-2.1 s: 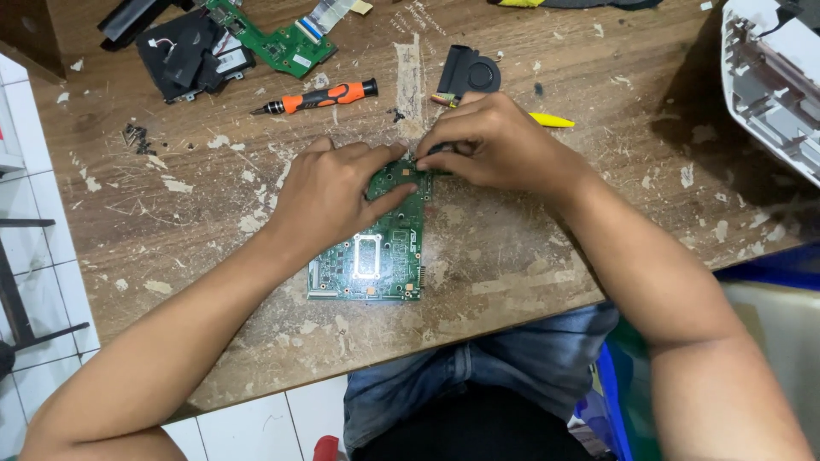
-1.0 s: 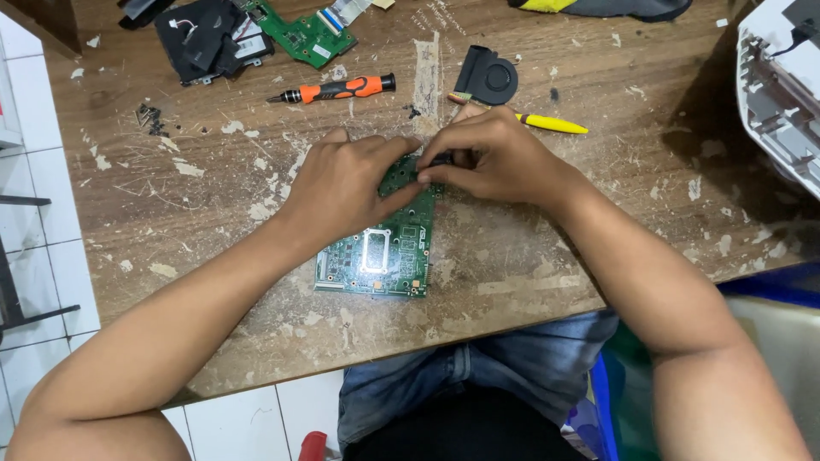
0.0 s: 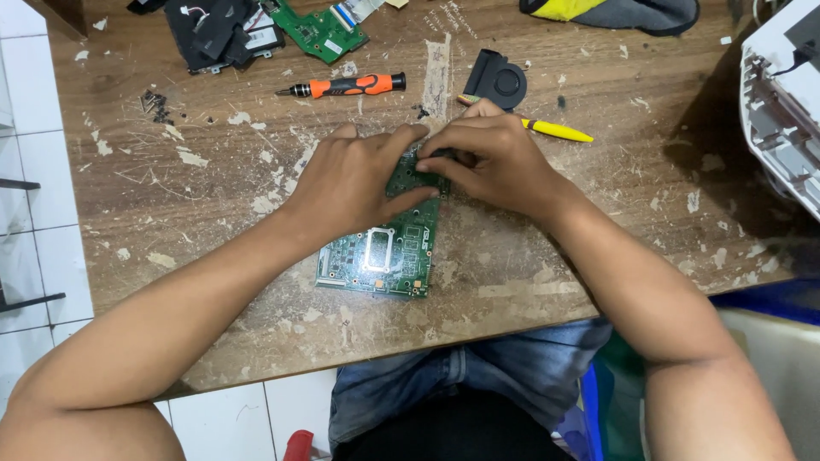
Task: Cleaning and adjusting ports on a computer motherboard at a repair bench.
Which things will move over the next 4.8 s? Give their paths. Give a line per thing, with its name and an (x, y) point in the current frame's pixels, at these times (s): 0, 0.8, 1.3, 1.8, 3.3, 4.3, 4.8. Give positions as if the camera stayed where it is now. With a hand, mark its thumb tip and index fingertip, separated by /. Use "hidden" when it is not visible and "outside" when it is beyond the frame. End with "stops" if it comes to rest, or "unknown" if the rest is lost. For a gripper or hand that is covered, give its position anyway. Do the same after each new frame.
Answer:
small black cleaning tool: (445, 155) (442, 155) (443, 155) (442, 159) (439, 147) (440, 145) (429, 166)
left hand: (428, 197)/(423, 137) (428, 201)/(418, 124) (423, 189)/(416, 133) (407, 175)/(413, 143) (401, 173)/(415, 141) (391, 173)/(416, 137) (383, 186)/(423, 134)

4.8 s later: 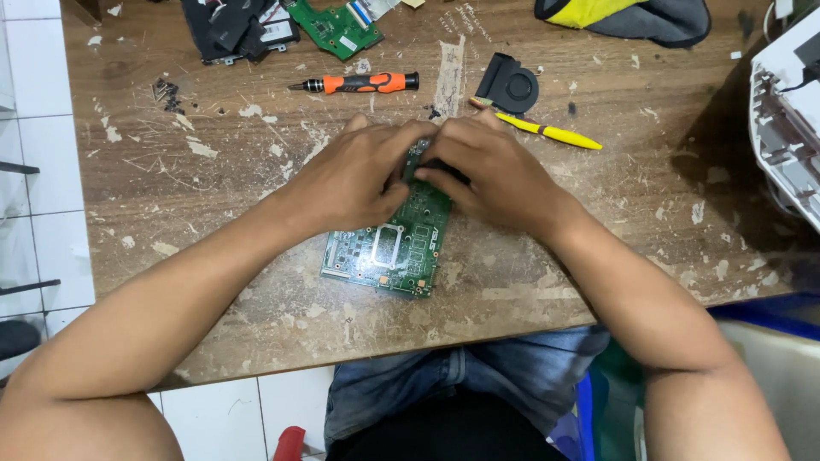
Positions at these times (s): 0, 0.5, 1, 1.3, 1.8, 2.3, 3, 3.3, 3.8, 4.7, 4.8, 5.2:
small black cleaning tool: (441, 166) (434, 168) (429, 169) (428, 162) (430, 176) (437, 163) (440, 159) (455, 142) (446, 154) (439, 160) stops
left hand: (393, 184)/(436, 134) (388, 176)/(431, 140) (392, 169)/(424, 156) (394, 168)/(424, 155) (398, 170)/(426, 154) (413, 163)/(418, 157) (409, 146)/(413, 141) (408, 147)/(412, 147) stops
right hand: (420, 173)/(425, 164) (412, 176)/(418, 169) (407, 177)/(411, 168) (414, 169)/(419, 163) (411, 181)/(418, 177) (417, 170)/(423, 165) (419, 164)/(421, 159) (434, 149)/(441, 149) (426, 160)/(426, 156) (420, 165)/(417, 163) stops

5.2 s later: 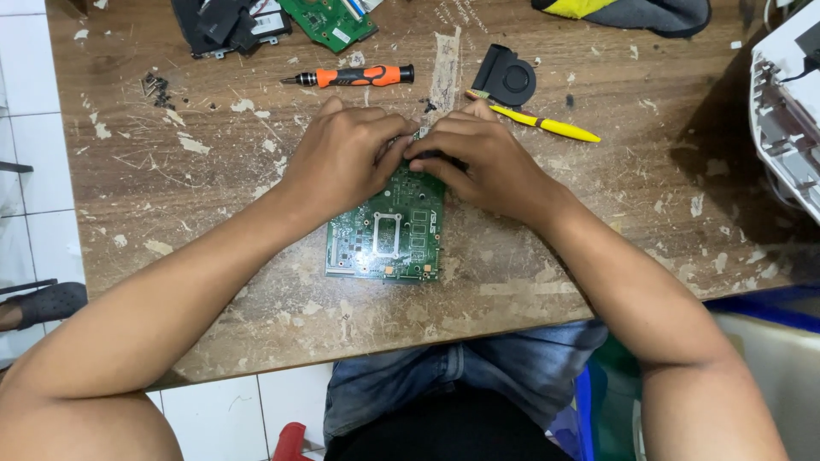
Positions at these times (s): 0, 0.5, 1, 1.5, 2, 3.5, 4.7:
small black cleaning tool: (433, 155) (434, 153) (445, 147) (461, 135) (462, 136) (469, 152) (470, 147)
left hand: (405, 143)/(407, 148) (403, 143)/(408, 145) (404, 144)/(408, 145) (409, 143)/(412, 144) (404, 141)/(406, 147) (423, 164)/(417, 137) (424, 162)/(417, 137)
right hand: (411, 162)/(406, 157) (413, 158)/(418, 159) (422, 153)/(426, 154) (434, 149)/(438, 146) (443, 144)/(439, 142) (448, 167)/(445, 166) (450, 160)/(448, 158)

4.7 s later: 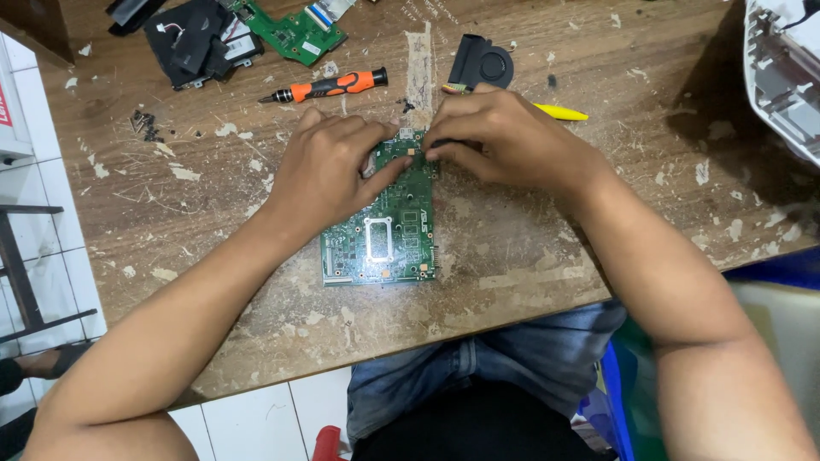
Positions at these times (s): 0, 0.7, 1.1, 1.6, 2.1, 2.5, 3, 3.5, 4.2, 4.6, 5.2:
small black cleaning tool: (447, 143) (443, 148) (444, 150) (448, 158) (449, 156) (445, 160) (442, 166) (436, 166) (440, 163) (444, 153) (439, 159)
right hand: (429, 159)/(427, 157) (421, 164)/(414, 162) (424, 166)/(426, 165) (430, 172)/(429, 172) (427, 174)/(430, 175) (424, 178)/(423, 177) (421, 182)/(415, 179) (415, 177)/(412, 174) (417, 176)/(417, 176) (427, 168)/(430, 167) (421, 172)/(423, 169)

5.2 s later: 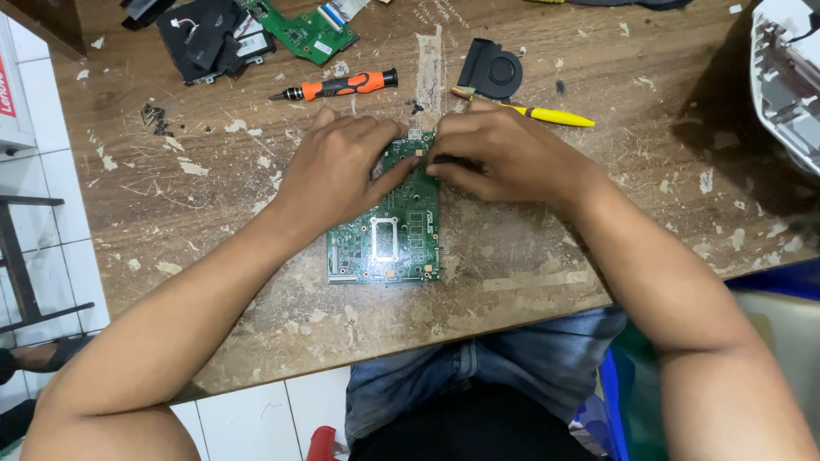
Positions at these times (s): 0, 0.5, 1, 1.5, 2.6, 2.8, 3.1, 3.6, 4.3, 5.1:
small black cleaning tool: (448, 160) (453, 149) stops
left hand: (412, 165)/(405, 140) (413, 165)/(405, 139) (413, 164)/(405, 139) (413, 166)/(406, 139) (424, 176)/(409, 171) (422, 174)/(410, 170) (421, 173)/(408, 170) (422, 174)/(405, 172) (416, 180)/(423, 175) (419, 178)/(422, 172)
right hand: (430, 173)/(432, 170) (435, 161)/(443, 161) (432, 158)/(435, 159) (438, 156)/(443, 157) (441, 152)/(448, 154) (438, 158)/(442, 155) (434, 158)/(435, 159) (441, 150)/(445, 152) (437, 152)/(441, 153) (437, 158)/(444, 158)

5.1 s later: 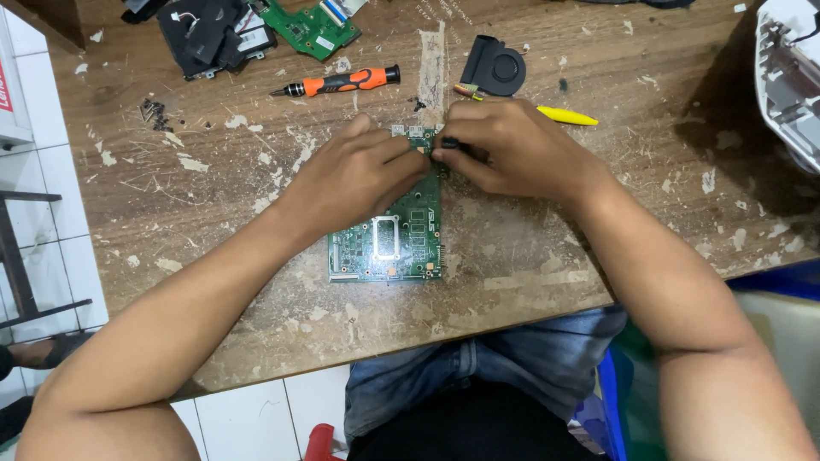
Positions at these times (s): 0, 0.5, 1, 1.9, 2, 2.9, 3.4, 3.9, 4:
small black cleaning tool: (454, 145) (454, 148) (450, 157) (450, 159) (448, 164) (453, 161) (456, 156) stops
left hand: (422, 177)/(425, 171) (421, 176)/(415, 174) (420, 176)/(409, 172) (416, 177)/(410, 172) (416, 177)/(408, 172) stops
right hand: (441, 156)/(448, 157) (439, 160)/(447, 165) (430, 166)/(436, 165) (438, 170)/(434, 165) (433, 172)/(430, 169) (435, 175)/(436, 171) (436, 173)/(436, 171) (435, 163)/(438, 161) (435, 166)/(433, 161)

